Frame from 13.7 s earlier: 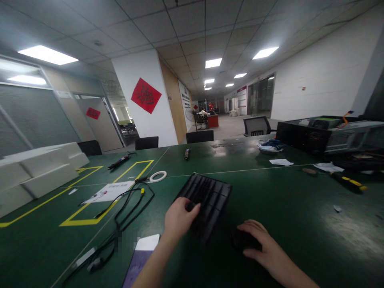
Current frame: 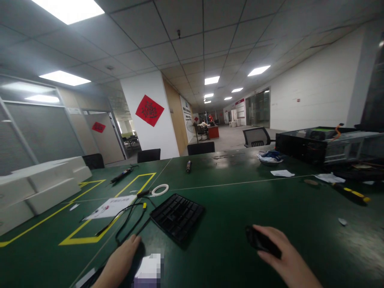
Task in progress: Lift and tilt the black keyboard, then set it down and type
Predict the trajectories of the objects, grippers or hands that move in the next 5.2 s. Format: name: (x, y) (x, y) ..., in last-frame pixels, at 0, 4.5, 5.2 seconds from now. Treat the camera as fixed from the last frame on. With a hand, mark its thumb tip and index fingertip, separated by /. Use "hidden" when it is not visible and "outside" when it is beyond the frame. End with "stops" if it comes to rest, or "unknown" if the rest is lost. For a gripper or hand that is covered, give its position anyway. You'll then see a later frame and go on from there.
black keyboard: (178, 217) (235, 245) (174, 215)
black computer mouse: (262, 241) hidden (278, 228)
left hand: (133, 250)/(140, 242) (213, 253)/(210, 239) (143, 230)/(150, 216)

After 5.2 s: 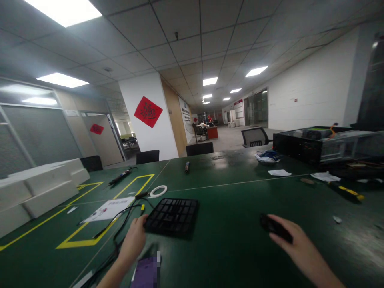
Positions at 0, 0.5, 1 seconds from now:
black computer mouse: (275, 227) (263, 237) (251, 247)
left hand: (142, 232)/(148, 217) (134, 254)/(142, 235) unknown

